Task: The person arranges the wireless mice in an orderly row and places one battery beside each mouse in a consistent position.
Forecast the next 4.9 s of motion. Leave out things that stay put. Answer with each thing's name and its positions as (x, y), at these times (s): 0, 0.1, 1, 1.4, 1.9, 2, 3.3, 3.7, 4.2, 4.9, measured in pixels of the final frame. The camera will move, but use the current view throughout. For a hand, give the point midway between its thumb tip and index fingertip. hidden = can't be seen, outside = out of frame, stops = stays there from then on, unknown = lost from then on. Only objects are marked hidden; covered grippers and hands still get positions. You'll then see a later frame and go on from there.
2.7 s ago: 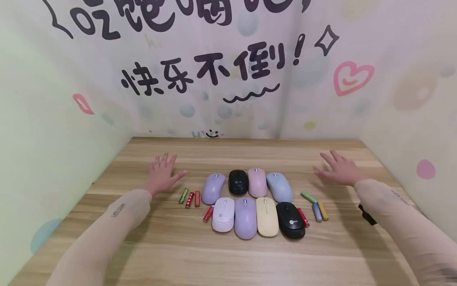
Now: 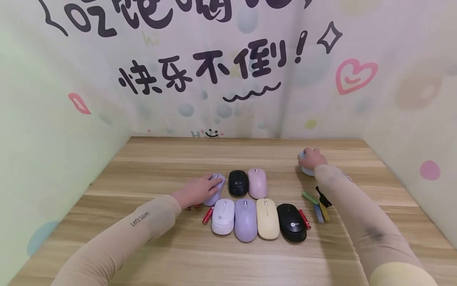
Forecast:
pink mouse: (257, 183) (257, 183) (257, 183) (259, 183) (261, 181) (262, 177) (271, 164) stops
left hand: (220, 184) (221, 184) (221, 183) (221, 184) (221, 184) (221, 184) (221, 184) (221, 184) (221, 184) (234, 177)
right hand: (302, 156) (302, 156) (260, 165) (252, 177) (253, 177) (253, 173) (266, 158) (264, 158) (274, 148) (306, 159)

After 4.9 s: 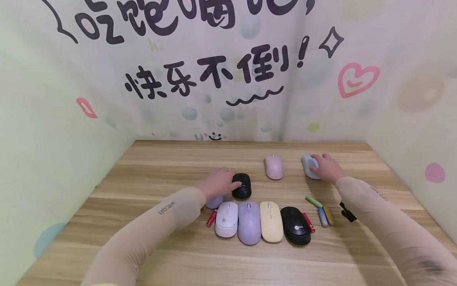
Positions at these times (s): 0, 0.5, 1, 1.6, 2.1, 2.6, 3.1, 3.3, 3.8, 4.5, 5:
small black mouse: (241, 186) (243, 186) (244, 185) (235, 162) (233, 164) stops
contoured lavender mouse: (215, 199) (215, 199) (215, 199) (215, 199) (215, 199) (215, 199) (215, 199) (219, 189) (219, 191) (196, 163) (190, 164)
left hand: (237, 180) (247, 183) (247, 182) (238, 160) (237, 164) (233, 156) (220, 183) (223, 185) (222, 185) (198, 157) (192, 161)

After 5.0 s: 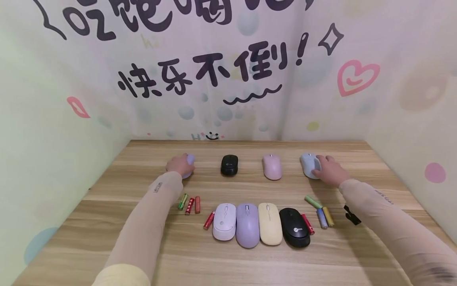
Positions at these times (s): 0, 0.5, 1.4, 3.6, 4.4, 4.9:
large black mouse with white logo: (294, 227) (294, 227) (293, 227) (332, 204) stops
green battery: hidden hidden (313, 203) (354, 178) (356, 199) (361, 214)
left hand: (189, 161) (192, 158) (233, 220) (229, 220) stops
right hand: (314, 164) (316, 158) (284, 221) (353, 171) (350, 199) (351, 210)

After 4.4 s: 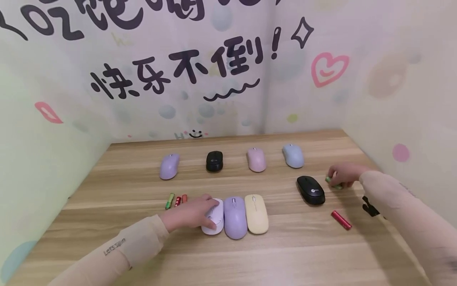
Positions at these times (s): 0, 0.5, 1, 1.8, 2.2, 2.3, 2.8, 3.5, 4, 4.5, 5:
cream mouse: (256, 214) (256, 214) (256, 214) (255, 214) (258, 206) (263, 201) (265, 193) stops
green battery: (333, 183) (337, 195) (330, 197) stops
red battery: (341, 220) (341, 220) (341, 220) (341, 220) (341, 220) (341, 220) (341, 220) (341, 220) (270, 226) (217, 231) (177, 234)
right hand: (329, 184) (330, 194) unknown

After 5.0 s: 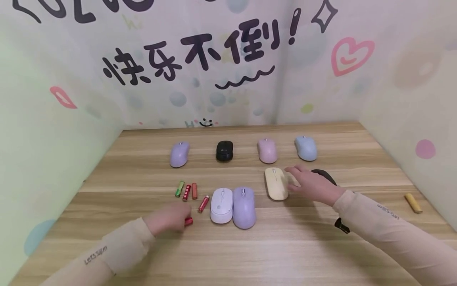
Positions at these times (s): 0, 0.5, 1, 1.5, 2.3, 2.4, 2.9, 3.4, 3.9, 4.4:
white mouse: (221, 206) (221, 206) (221, 206) (223, 206) (222, 207) (222, 207) (222, 207) (221, 199) (224, 181) (226, 179)
red battery: (188, 222) (189, 209) (185, 209) stops
left hand: (184, 225) (184, 214) (193, 204) (229, 198) (230, 200) (230, 201) (233, 201) (232, 191) (234, 173) (234, 172)
right hand: (286, 178) (287, 178) (286, 178) (273, 175) (271, 176) (270, 176) (271, 176) (271, 176) stops

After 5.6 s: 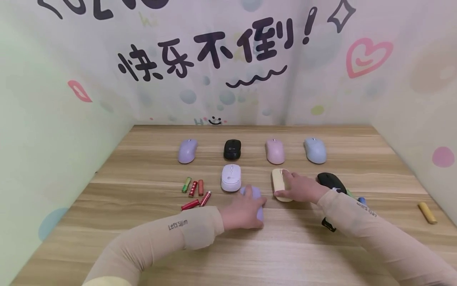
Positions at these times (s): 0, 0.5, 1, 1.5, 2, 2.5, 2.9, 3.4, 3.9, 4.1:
long purple mouse: (252, 206) (254, 205) (213, 177) (170, 178) (178, 178) stops
left hand: (263, 213) (265, 214) (219, 185) (180, 180) (186, 182) stops

